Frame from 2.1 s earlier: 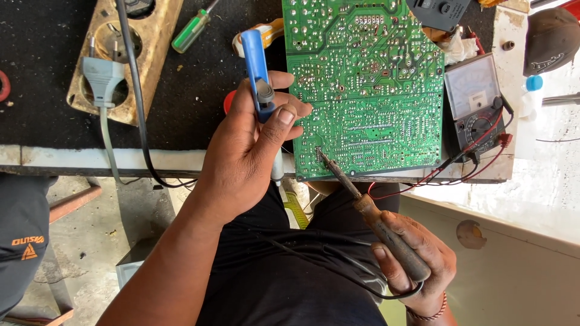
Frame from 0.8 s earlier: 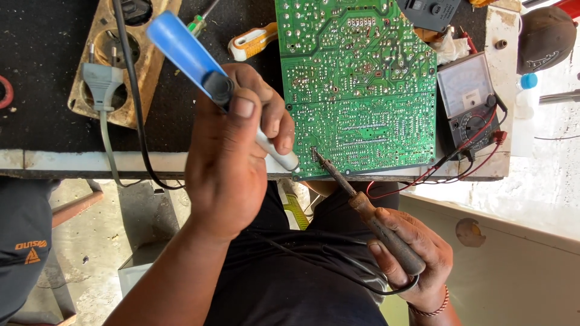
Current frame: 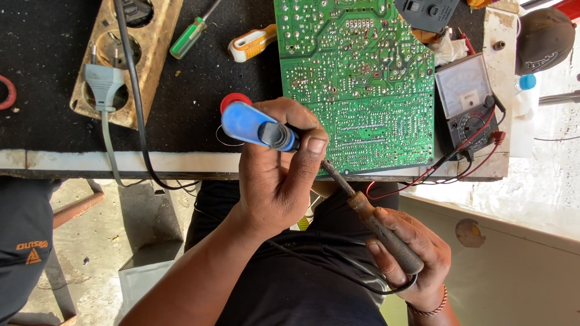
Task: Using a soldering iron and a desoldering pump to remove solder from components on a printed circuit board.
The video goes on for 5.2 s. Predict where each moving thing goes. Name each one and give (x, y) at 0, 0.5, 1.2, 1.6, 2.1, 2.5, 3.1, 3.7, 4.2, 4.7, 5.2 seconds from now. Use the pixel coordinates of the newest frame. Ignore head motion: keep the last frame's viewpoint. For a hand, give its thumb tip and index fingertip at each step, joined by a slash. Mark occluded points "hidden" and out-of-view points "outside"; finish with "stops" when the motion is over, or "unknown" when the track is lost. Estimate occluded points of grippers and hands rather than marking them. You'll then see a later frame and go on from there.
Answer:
blue and silver desoldering pump: (285, 139) (283, 152) (193, 95) (264, 155) stops
soldering iron: (366, 210) (360, 212) (394, 212) (375, 217) (368, 213) (379, 212) (366, 213) (367, 213) (365, 221) (368, 219) (364, 222)
left hand: (316, 139)/(311, 129) (315, 148)/(313, 158) (202, 75)/(212, 60) (294, 159)/(278, 150) (296, 160)/(286, 146) (297, 161)/(285, 148) (295, 160)/(288, 143) stops
right hand: (374, 242)/(383, 216) (369, 243)/(375, 217) (394, 246)/(411, 217) (384, 254)/(395, 224) (375, 250)/(386, 218) (382, 243)/(396, 214) (374, 247)/(384, 217) (373, 247)/(384, 216) (374, 257)/(384, 227) stops

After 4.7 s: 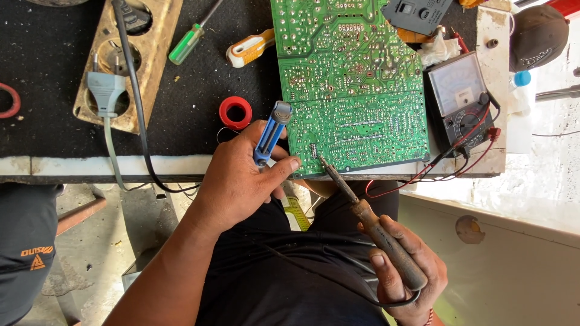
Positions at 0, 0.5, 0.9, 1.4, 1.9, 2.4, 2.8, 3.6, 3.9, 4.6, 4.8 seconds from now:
blue and silver desoldering pump: (263, 156) (263, 156) (263, 156) (264, 156) (265, 158) (262, 159) (262, 162) (196, 146) (203, 137) (269, 138) (274, 141)
left hand: (296, 160)/(289, 145) (296, 160)/(289, 145) (296, 161)/(287, 149) (295, 161)/(288, 144) (291, 159)/(284, 152) (286, 163)/(284, 161) (284, 167)/(283, 162) (171, 152)/(214, 169) (205, 131)/(235, 99) (304, 139)/(302, 118) (305, 141)/(302, 126)
right hand: (376, 252)/(388, 223) (374, 255)/(384, 224) (368, 256)/(380, 224) stops

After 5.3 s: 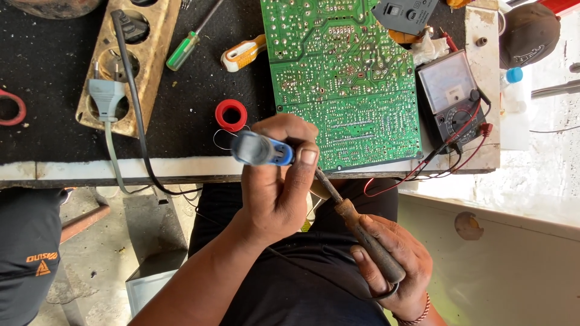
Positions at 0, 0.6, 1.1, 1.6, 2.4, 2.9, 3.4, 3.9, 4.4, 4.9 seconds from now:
blue and silver desoldering pump: (277, 153) (206, 110) (211, 113) (218, 119) (264, 151) (269, 156) (275, 146) (270, 161) (293, 200) (296, 214)
soldering iron: (351, 216) (359, 217) (353, 216) (350, 217) (350, 217) (354, 223) (415, 221) (457, 246) (504, 183) (504, 152)
large green circuit board: (341, 77) (341, 77) (341, 77) (341, 77) (340, 79) (339, 88) (351, 85) (361, 81) (272, 73) (262, 73)
left hand: (307, 153)/(307, 139) (233, 103)/(224, 79) (240, 107)/(231, 83) (243, 115)/(238, 92) (289, 150)/(275, 158) (294, 159)/(279, 168) (309, 144)/(299, 139) (310, 159)/(293, 127) (339, 192)/(304, 152) (309, 226)/(320, 206)
right hand: (357, 248)/(364, 220) (366, 252)/(377, 221) (359, 250)/(371, 220) (355, 251)/(369, 221) (353, 253)/(367, 221) (358, 258)/(374, 228) (392, 261)/(407, 251) (413, 274)/(443, 278) (420, 224)/(492, 211) (480, 187)/(489, 108)

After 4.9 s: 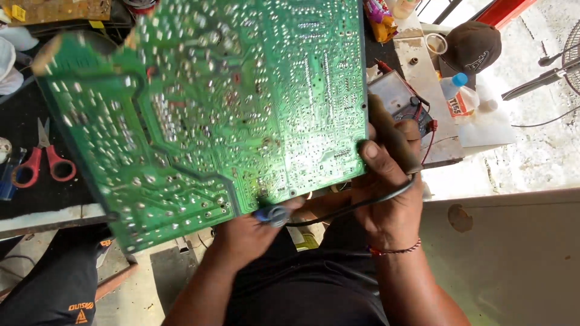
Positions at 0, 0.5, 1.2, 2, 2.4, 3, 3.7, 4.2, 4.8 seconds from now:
blue and silver desoldering pump: (274, 216) (247, 209) (206, 198) (214, 210) (223, 211) (216, 209) (244, 75) (260, 83) (261, 85)
soldering iron: (384, 125) (402, 123) (418, 116) (382, 192) (388, 198) (339, 153) (332, 147) (354, 141) (343, 148)
large green circuit board: (217, 109) (232, 155) (271, 169) (262, 173) (263, 171) (270, 169) (270, 165) (269, 179) (269, 179)
left hand: (286, 224)/(293, 206) (15, 172)/(45, 122) (231, 187)/(239, 197) (232, 189)/(233, 193) (241, 191)/(239, 189) (238, 199)/(229, 206) (249, 57)/(248, 44) (263, 67)/(247, 37) (266, 72)/(261, 50)
right hand: (366, 150)/(374, 100) (387, 154)/(415, 134) (378, 149)/(420, 135) (348, 230)/(375, 217) (351, 249)/(380, 228) (313, 186)/(331, 176) (309, 180)/(325, 171) (352, 176)/(369, 141) (333, 177)/(353, 149)

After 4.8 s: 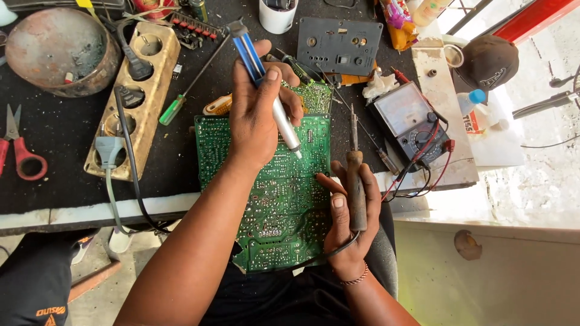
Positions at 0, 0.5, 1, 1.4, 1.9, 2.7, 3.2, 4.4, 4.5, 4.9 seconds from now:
blue and silver desoldering pump: (266, 89) (262, 92) (258, 94) (248, 103) (238, 101) (252, 96) (255, 98) (270, 90) stops
soldering iron: (354, 168) (350, 193) (362, 201) (357, 208) (366, 207) (338, 192) (334, 189) (346, 193) stops
left hand: (274, 75)/(270, 48) (271, 82)/(236, 42) (263, 82)/(276, 93) (197, 78)/(257, 122) (192, 68)/(243, 118) (227, 67)/(257, 58) (247, 66)/(253, 86) (271, 69)/(264, 56) stops
right hand: (341, 200)/(366, 169) (355, 221)/(357, 196) (366, 227)/(372, 196) (362, 235)/(368, 203) (372, 236)/(378, 201) (309, 227)/(330, 203) (302, 220)/(321, 200) (352, 218)/(356, 189) stops

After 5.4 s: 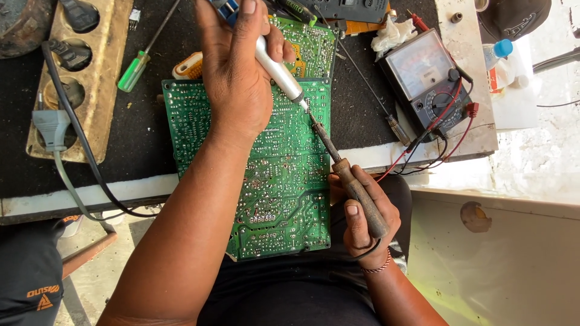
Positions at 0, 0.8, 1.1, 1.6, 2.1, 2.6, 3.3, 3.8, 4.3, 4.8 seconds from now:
blue and silver desoldering pump: (254, 42) (262, 42) (270, 42) (290, 51) (323, 81) (254, 26) (243, 39) (246, 22) (246, 25) (260, 28)
left hand: (253, 6)/outside (267, 15)/outside (286, 31)/(272, 5) (316, 51)/(299, 38) (349, 97)/(346, 25) outside/(254, 2) outside/(236, 48) (240, 6)/outside (242, 4)/outside (272, 3)/outside
right hand: (350, 204)/(356, 168) (346, 204)/(354, 170) (347, 205)/(353, 170) (345, 205)/(351, 170) (346, 204)/(351, 170) (363, 211)/(364, 170) (362, 203)/(366, 166) (359, 200)/(362, 165) (356, 200)/(360, 165) (353, 201)/(355, 166)

